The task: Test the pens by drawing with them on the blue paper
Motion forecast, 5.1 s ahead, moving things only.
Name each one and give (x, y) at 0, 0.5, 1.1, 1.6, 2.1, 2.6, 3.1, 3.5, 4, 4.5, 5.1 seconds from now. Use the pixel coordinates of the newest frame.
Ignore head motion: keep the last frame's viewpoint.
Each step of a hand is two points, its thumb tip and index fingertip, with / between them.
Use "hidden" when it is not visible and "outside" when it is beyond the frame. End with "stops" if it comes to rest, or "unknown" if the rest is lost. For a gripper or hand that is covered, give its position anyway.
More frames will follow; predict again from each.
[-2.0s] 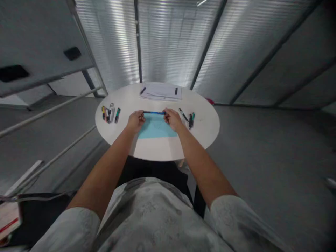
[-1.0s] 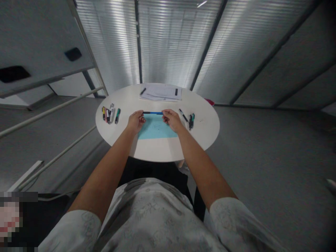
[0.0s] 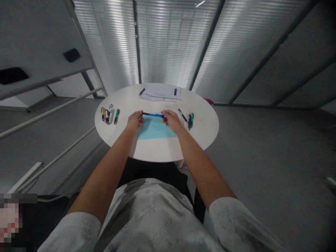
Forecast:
blue pen with black grip: (153, 115) (152, 113) (157, 111) (164, 109) (163, 115) (165, 113) (167, 113) (167, 112) (162, 113) (158, 116) (158, 115)
thin pen ink refill: hidden hidden (144, 112) (145, 111) (144, 110) (144, 111) (144, 111) (144, 110) (151, 114) (152, 116) (153, 118)
left hand: (143, 111)/(141, 112) (143, 111)/(141, 112) (141, 109)/(140, 113) (136, 109)/(136, 112) (136, 109)/(136, 112) (136, 109)/(137, 112) (137, 109)/(137, 112) (136, 110)/(137, 112) (145, 112)/(143, 114) (148, 117)/(147, 116) (148, 117)/(146, 116)
right hand: (162, 110)/(162, 113) (161, 111)/(162, 114) (167, 108)/(167, 110) (176, 105)/(174, 107) (170, 107)/(169, 110) (173, 105)/(172, 108) (175, 106)/(173, 108) (178, 105)/(175, 107) (166, 114)/(165, 113) (159, 119)/(157, 116) (158, 119)/(158, 119)

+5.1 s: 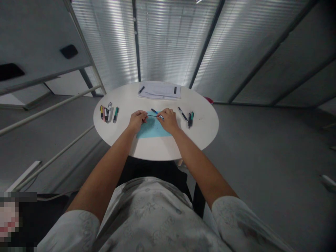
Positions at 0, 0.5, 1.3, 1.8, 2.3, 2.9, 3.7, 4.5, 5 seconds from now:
left hand: (147, 115)/(146, 114) (147, 115)/(147, 114) (150, 121)/(153, 119) (149, 118)/(150, 116) (125, 110)/(130, 106) (124, 111)/(130, 106) (125, 110)/(131, 106) (126, 110)/(131, 107) (128, 109)/(133, 107)
right hand: (158, 117)/(157, 117) (160, 119)/(159, 119) (164, 117)/(160, 116) (166, 115)/(164, 113) (172, 112)/(171, 111) (169, 115)/(167, 112) (167, 117)/(166, 115) (158, 117)/(156, 115) (155, 119)/(156, 119)

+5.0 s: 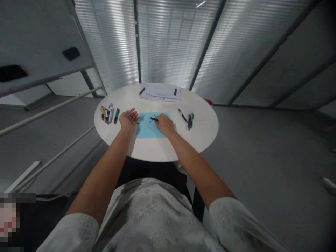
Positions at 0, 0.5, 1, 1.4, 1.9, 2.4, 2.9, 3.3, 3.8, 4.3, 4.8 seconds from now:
blue pen with black grip: (157, 120) (155, 119) (157, 117) (154, 119) (156, 120) (156, 120) (158, 120) (163, 110) (162, 114) (161, 118) (160, 121)
left hand: (128, 111)/(133, 109) (149, 120)/(150, 118) (148, 116)/(148, 118) (146, 115)/(146, 116) (147, 116)/(147, 117) (149, 116)/(149, 118) (152, 118)/(152, 118) (152, 120)/(152, 121) (150, 121)/(152, 120) stops
right hand: (155, 121)/(156, 120) (154, 120)/(151, 118) (152, 119)/(152, 114) (153, 121)/(148, 115) (154, 120)/(150, 116) (154, 120)/(150, 115) (153, 119)/(152, 117) (163, 111)/(159, 105) unknown

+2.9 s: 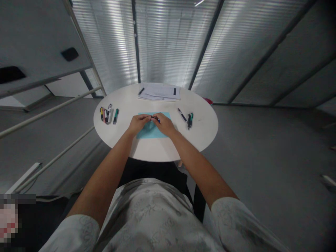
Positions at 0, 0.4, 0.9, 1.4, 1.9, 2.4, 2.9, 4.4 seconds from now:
blue pen with black grip: (158, 120) (163, 110) (162, 114) (160, 118) (159, 121) (157, 118) hidden (156, 119)
thin pen ink refill: (156, 119) (156, 119) (156, 119) (156, 119) (155, 119) (149, 115) (139, 113) (143, 114)
left hand: (152, 118)/(151, 119) (151, 120)/(152, 121) (150, 121)/(152, 120) (149, 122)/(152, 121) (149, 122)/(152, 122) (150, 119)/(151, 122) (145, 111)/(147, 116) (149, 113)/(149, 119)
right hand: (153, 119)/(151, 117) (163, 111)/(158, 105) unknown

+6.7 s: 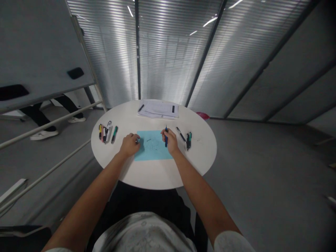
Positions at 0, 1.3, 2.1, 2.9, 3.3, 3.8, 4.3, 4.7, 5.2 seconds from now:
blue pen with black grip: (166, 138) (162, 136) (160, 136) (158, 141) (158, 142) (157, 143) (159, 141) (160, 139) (161, 138)
left hand: (137, 144)/(139, 139) (148, 140)/(149, 140) (143, 137)/(144, 137) (146, 139)/(145, 139) (145, 139)/(145, 139) (147, 141)/(147, 142) (149, 139)/(149, 139) (152, 138)/(153, 138) (155, 135)/(154, 135)
right hand: (164, 131)/(162, 133) (161, 133)/(158, 137) (157, 136)/(153, 134) (152, 141)/(149, 139) (153, 141)/(149, 139) (152, 142)/(149, 140) (153, 141)/(152, 139) (156, 140)/(153, 137) (158, 138)/(156, 136)

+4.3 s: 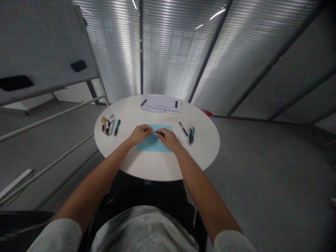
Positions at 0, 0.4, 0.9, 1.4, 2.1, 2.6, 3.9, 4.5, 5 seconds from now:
blue pen with black grip: (162, 134) (163, 133) (164, 130) (163, 131) (165, 127) (164, 129) (160, 133) stops
small pen tip cone: hidden hidden hidden hidden (139, 130) (140, 130) (150, 130) (150, 132) hidden
left hand: (152, 132)/(152, 132) (155, 130)/(156, 131) (158, 127)/(157, 127) (157, 129)/(156, 129) (139, 132)/(141, 126) (138, 131)/(140, 129) (152, 131)/(151, 130) (152, 132)/(151, 131) (152, 131)/(150, 135)
right hand: (156, 134)/(154, 132) (159, 133)/(156, 130) (161, 131)/(159, 129) (160, 132)/(157, 129) (162, 128)/(161, 127) (161, 130)/(160, 128) (158, 134)/(155, 132) stops

